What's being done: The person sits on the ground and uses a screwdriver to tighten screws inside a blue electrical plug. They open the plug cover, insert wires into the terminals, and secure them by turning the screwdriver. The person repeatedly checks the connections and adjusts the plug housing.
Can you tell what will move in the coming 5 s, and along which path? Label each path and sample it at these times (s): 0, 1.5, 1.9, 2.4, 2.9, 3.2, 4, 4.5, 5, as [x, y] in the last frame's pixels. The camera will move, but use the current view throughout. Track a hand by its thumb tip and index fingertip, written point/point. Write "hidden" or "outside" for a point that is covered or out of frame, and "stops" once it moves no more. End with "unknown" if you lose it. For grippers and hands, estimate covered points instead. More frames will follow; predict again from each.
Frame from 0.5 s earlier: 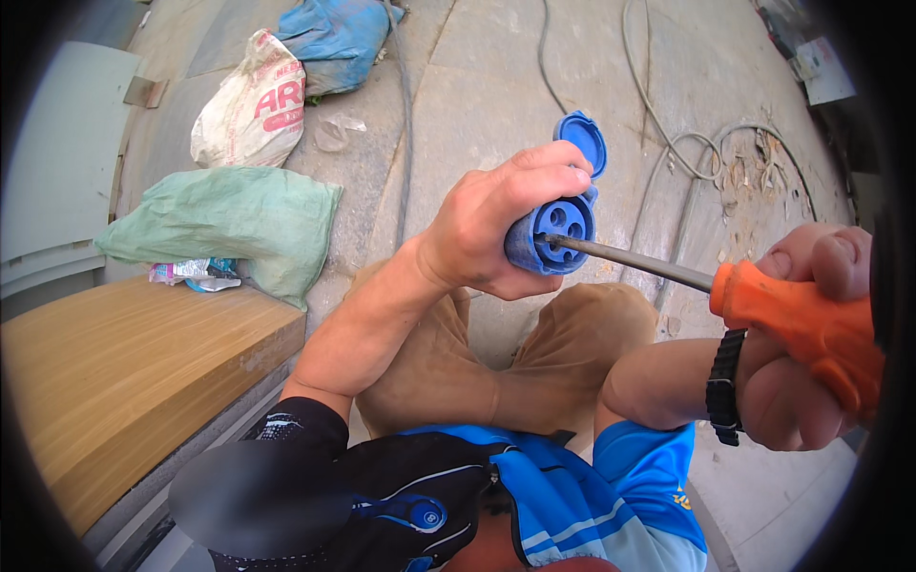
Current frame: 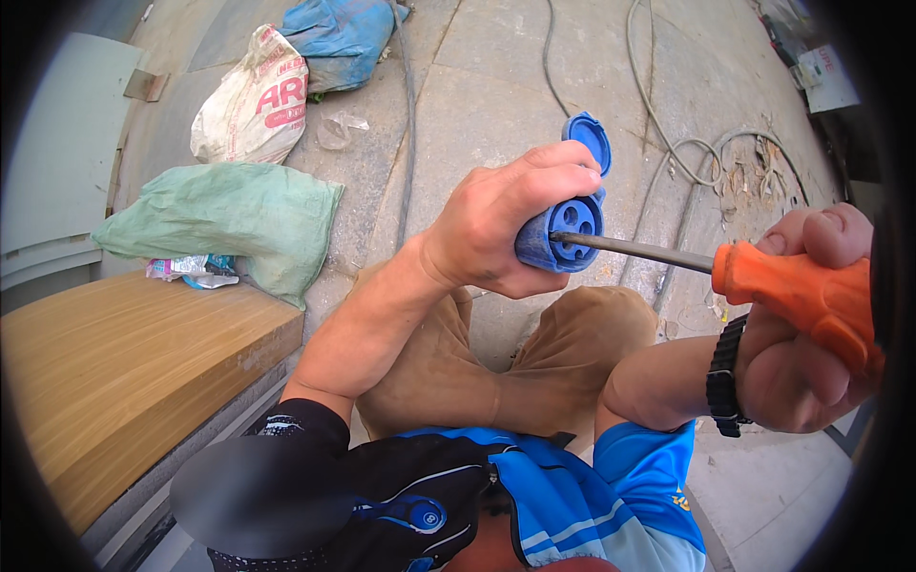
blue electrical plug with flip cover: [565, 233] [544, 186] [533, 181] [532, 181] [537, 183] stops
orange-handled screwdriver: [753, 275] [681, 161] [666, 150] [665, 149] [664, 160] [662, 165] [668, 160] [668, 168] [659, 164]
left hand: [563, 249]/[593, 175] [539, 204]/[564, 140] [530, 203]/[554, 136] [531, 202]/[555, 135] [535, 200]/[558, 132] [536, 202]/[559, 134] stops
right hand: [794, 406]/[863, 255] [778, 204]/[773, 109] [792, 184]/[806, 89] [776, 215]/[765, 98] [791, 202]/[770, 101] [758, 217]/[741, 110] [761, 207]/[747, 99] [775, 199]/[765, 95] [786, 216]/[776, 70]

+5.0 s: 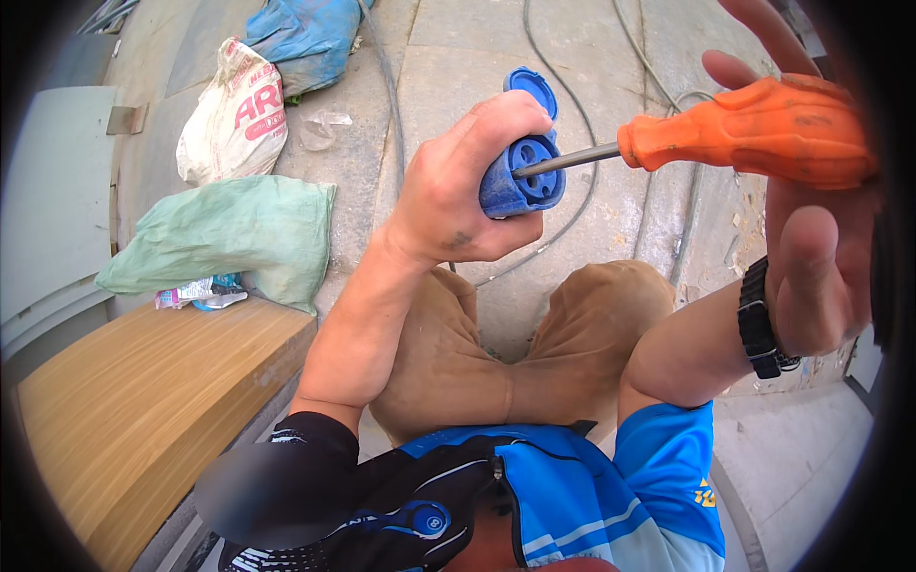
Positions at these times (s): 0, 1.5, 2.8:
orange-handled screwdriver: [666, 140] [663, 121] [634, 103]

